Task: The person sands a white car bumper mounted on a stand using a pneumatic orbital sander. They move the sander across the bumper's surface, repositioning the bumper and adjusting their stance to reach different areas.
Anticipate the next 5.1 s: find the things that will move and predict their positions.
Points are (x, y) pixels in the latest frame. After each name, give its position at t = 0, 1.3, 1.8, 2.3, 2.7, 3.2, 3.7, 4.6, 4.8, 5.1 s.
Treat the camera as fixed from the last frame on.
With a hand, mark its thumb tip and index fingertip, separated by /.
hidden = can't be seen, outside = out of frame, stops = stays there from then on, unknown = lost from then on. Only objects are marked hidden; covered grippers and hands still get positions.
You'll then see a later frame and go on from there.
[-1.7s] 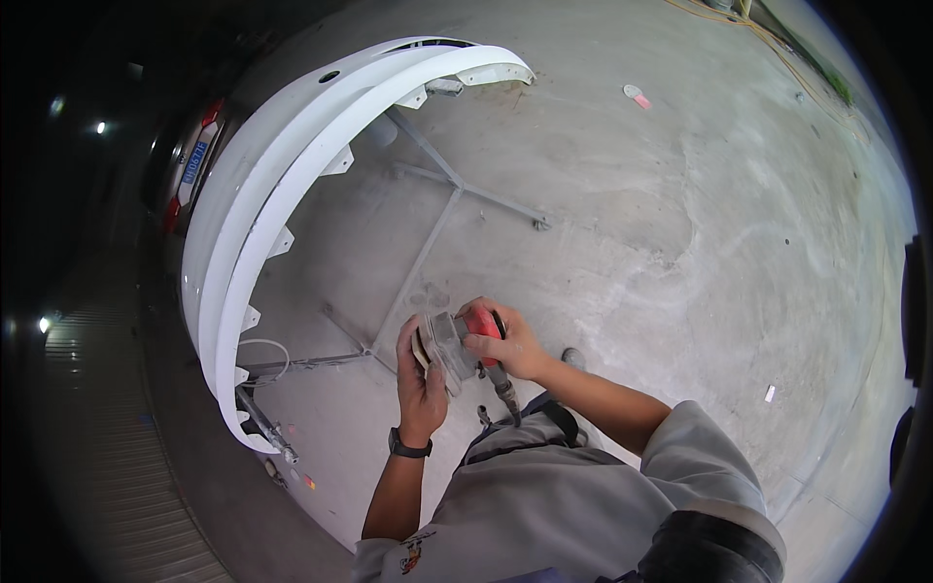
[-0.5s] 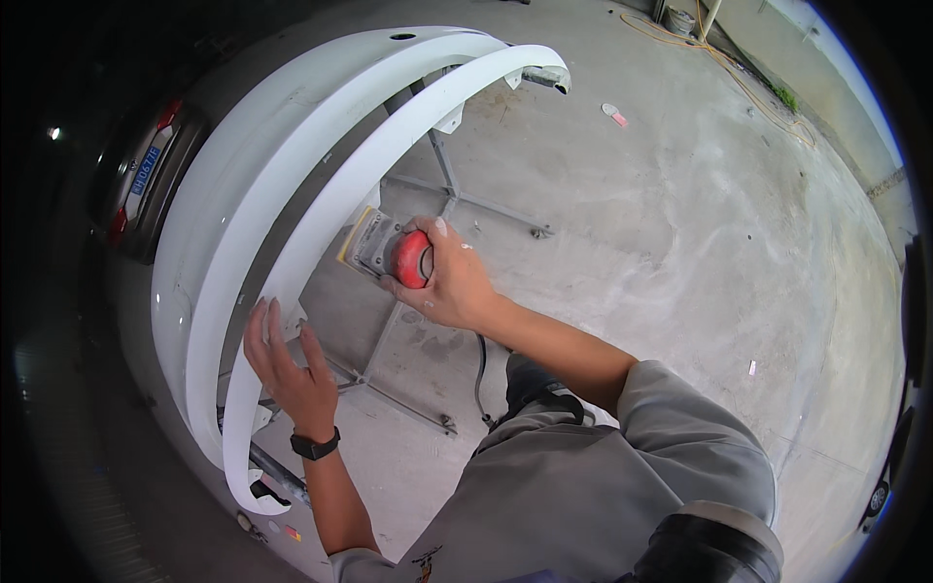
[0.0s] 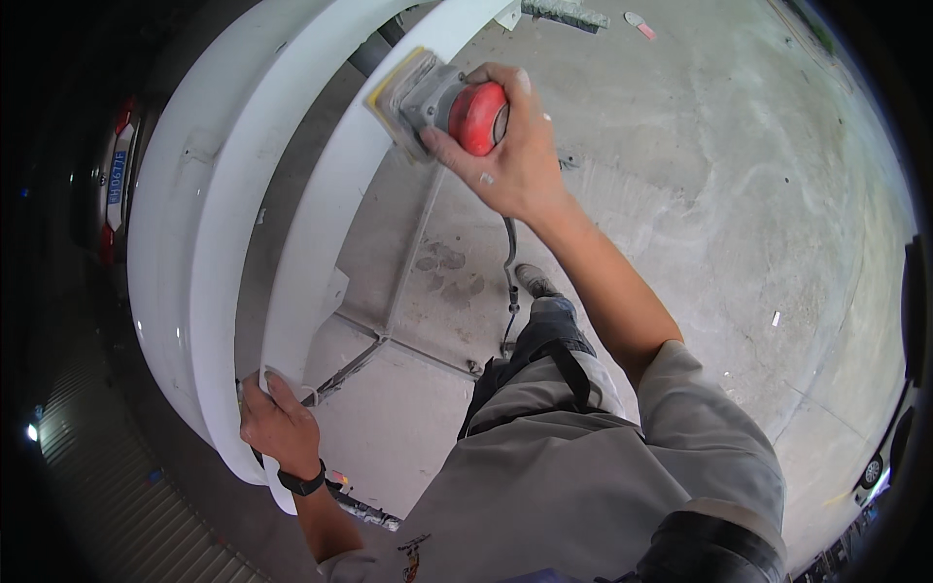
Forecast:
red and grey pneumatic sander: (442, 109) (439, 23) (422, 22) (405, 32) (432, 8) (406, 11) (382, 147) (295, 420) (290, 446) (288, 465)
left hand: (269, 376)/(262, 376) (308, 360)/(266, 372) (308, 356)/(268, 369) (309, 353)/(267, 364) (311, 351)/(270, 363) (310, 351)/(271, 363) (294, 368)/(264, 368) (316, 514)/(276, 521) (373, 530)/(347, 534) (392, 542)/(373, 545)
right hand: (431, 137)/(476, 76) (424, 24)/outside (403, 34)/outside (393, 67)/outside (421, 7)/outside (396, 18)/outside (388, 196)/(401, 116) (301, 424)/(282, 419) (305, 447)/(280, 448) (304, 466)/(278, 468)

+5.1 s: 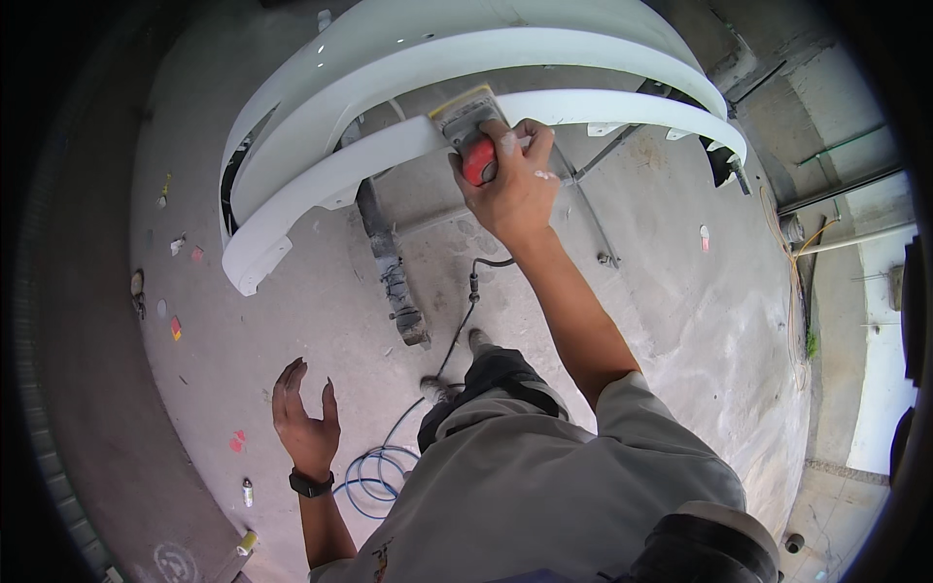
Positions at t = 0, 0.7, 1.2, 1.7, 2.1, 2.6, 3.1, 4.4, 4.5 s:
red and grey pneumatic sander: (472, 140) (448, 133) (324, 301) (331, 317) (304, 254) (305, 233) (304, 237) (329, 166) (289, 189)
left hand: (321, 388)/(302, 366) (300, 387)/(286, 368) (238, 354)/(235, 329) (282, 260)/(317, 238) (255, 254)/(265, 205) (255, 270)/(270, 208) (253, 273)/(266, 206) (266, 275)/(283, 212) (262, 275)/(274, 212)
right hand: (456, 164)/(484, 124) (435, 151)/(457, 108) (325, 330)/(336, 281) (313, 335)/(348, 312) (285, 270)/(320, 257) (289, 249)/(325, 241) (284, 260)/(321, 250) (326, 186)/(353, 153) (291, 205)/(305, 182)

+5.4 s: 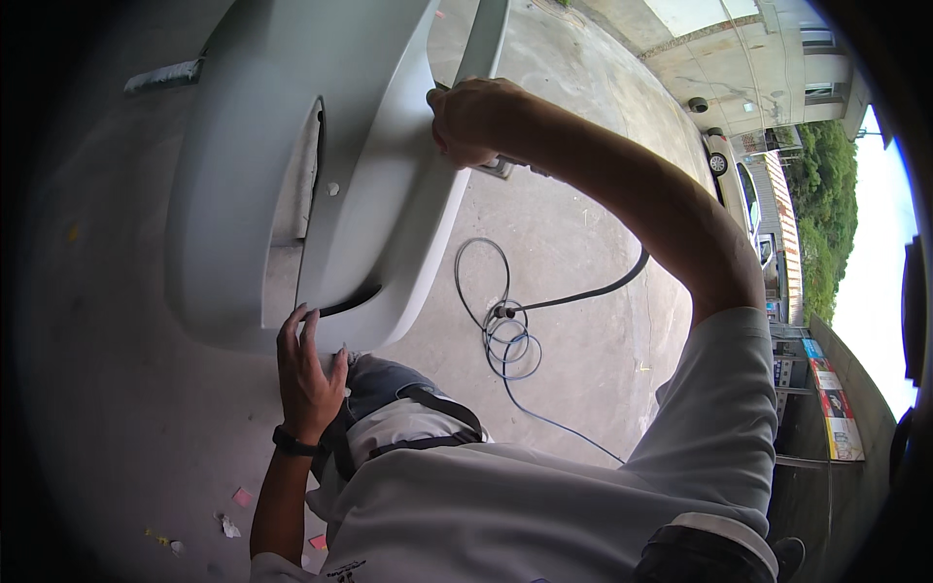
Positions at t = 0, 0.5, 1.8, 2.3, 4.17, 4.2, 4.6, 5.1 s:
red and grey pneumatic sander: (449, 117) (451, 172) (505, 128) (516, 79) (524, 107) (523, 102) (527, 24) (505, 70)
left hand: (341, 350)/(316, 308) (249, 205)/(226, 153) (267, 198)/(224, 137) (262, 214)/(216, 151) (254, 208)/(208, 148) (254, 209)/(208, 149) (250, 214)/(207, 154) (264, 204)/(219, 142)
right hand: (460, 150)/(450, 111) (469, 196)/(454, 156) (515, 144)/(514, 106) (524, 85)/(514, 48) (531, 121)/(529, 75) (532, 122)/(529, 76) (528, 30)/(539, 28) (515, 79)/(517, 61)

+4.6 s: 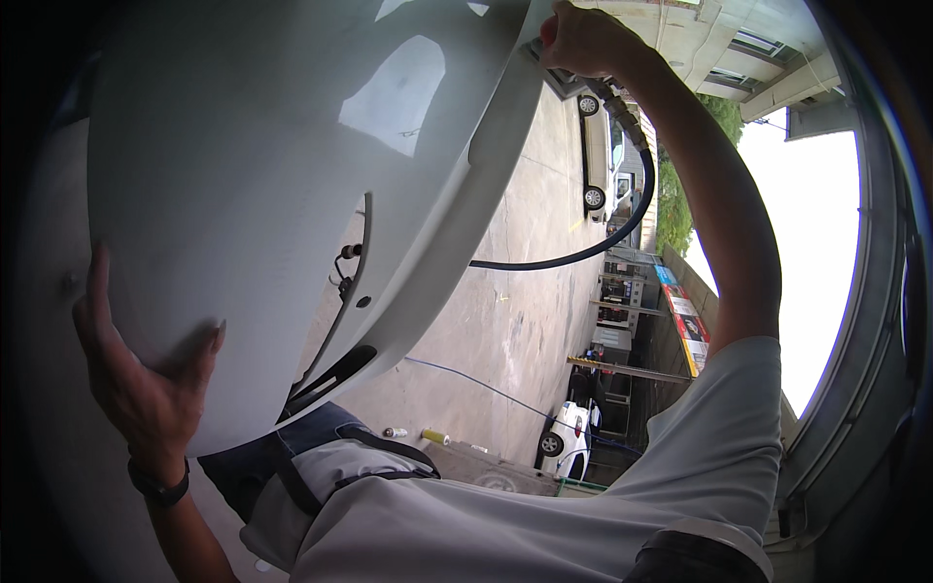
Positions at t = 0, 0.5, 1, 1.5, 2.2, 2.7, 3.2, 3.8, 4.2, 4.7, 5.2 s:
red and grey pneumatic sander: (551, 47) (515, 104) (514, 119) (485, 184) (407, 304) (475, 177) (414, 295) (483, 160) (406, 306) (433, 241) (419, 281)
left hand: (203, 329)/(108, 263) (227, 316)/(125, 238) (216, 312)/(125, 243) (210, 302)/(119, 230) (222, 305)/(126, 224) (223, 300)/(124, 225) (225, 302)/(123, 223) (223, 302)/(120, 228) (223, 297)/(125, 223) (220, 293)/(125, 219) (216, 297)/(117, 223)
right hand: (551, 57)/(559, 54) (529, 126)/(528, 95) (520, 147)/(532, 101) (514, 203)/(505, 153) (424, 314)/(421, 286) (505, 199)/(498, 151) (434, 308)/(432, 273) (510, 185)/(513, 137) (418, 315)/(418, 287) (455, 258)/(459, 220) (433, 293)/(438, 265)

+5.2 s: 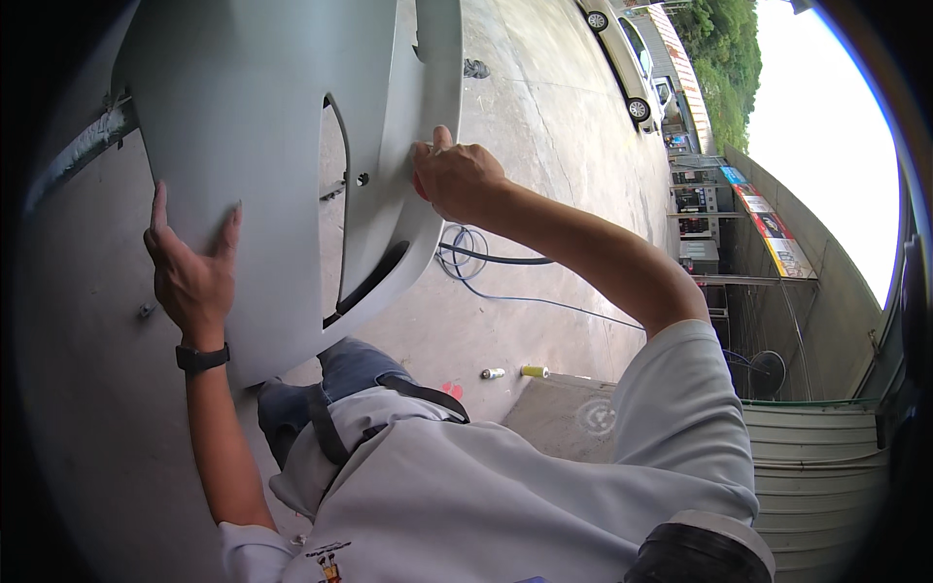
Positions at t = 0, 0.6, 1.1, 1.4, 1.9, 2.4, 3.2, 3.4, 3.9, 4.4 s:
red and grey pneumatic sander: (424, 175) (450, 174) (432, 84) (430, 266) (473, 48) (443, 230) (404, 160) (394, 160) (401, 50) (406, 30)
left hand: (240, 212)/(160, 183) (231, 213)/(159, 184) (205, 222)/(142, 194) (198, 227)/(135, 201) (184, 233)/(123, 208) (177, 236)/(119, 207) (384, 290)/(379, 284) (390, 279)/(384, 270) (243, 27)/outside (189, 51)/outside
right hand: (440, 181)/(437, 157) (451, 192)/(464, 158) (433, 110)/(450, 64) (431, 292)/(434, 269) (476, 54)/(476, 48) (439, 256)/(453, 220) (380, 192)/(430, 147) (378, 198)/(423, 149) (398, 73)/(427, 53) (406, 46)/(426, 40)

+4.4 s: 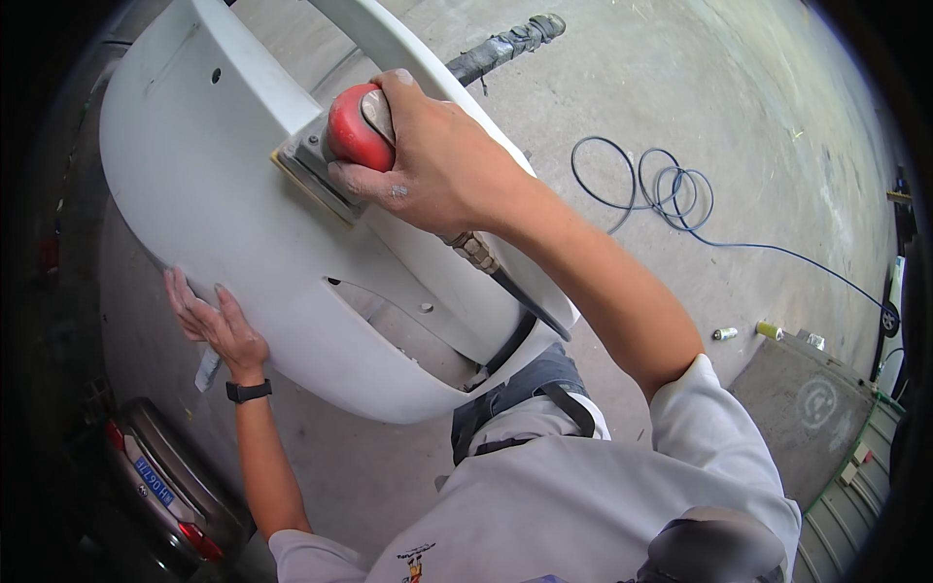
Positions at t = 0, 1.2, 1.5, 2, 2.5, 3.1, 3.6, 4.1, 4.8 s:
red and grey pneumatic sander: (340, 146) (383, 151) (348, 130) (427, 186) (401, 162) (394, 214) (358, 183) (432, 285) (377, 199)
right hand: (346, 180)/(391, 106) (373, 176)/(445, 129) (339, 160)/(410, 113) (429, 226)/(484, 157) (413, 197)/(463, 140) (400, 250)/(449, 183) (360, 223)/(411, 158) (441, 332)/(467, 260) (387, 240)/(428, 171)

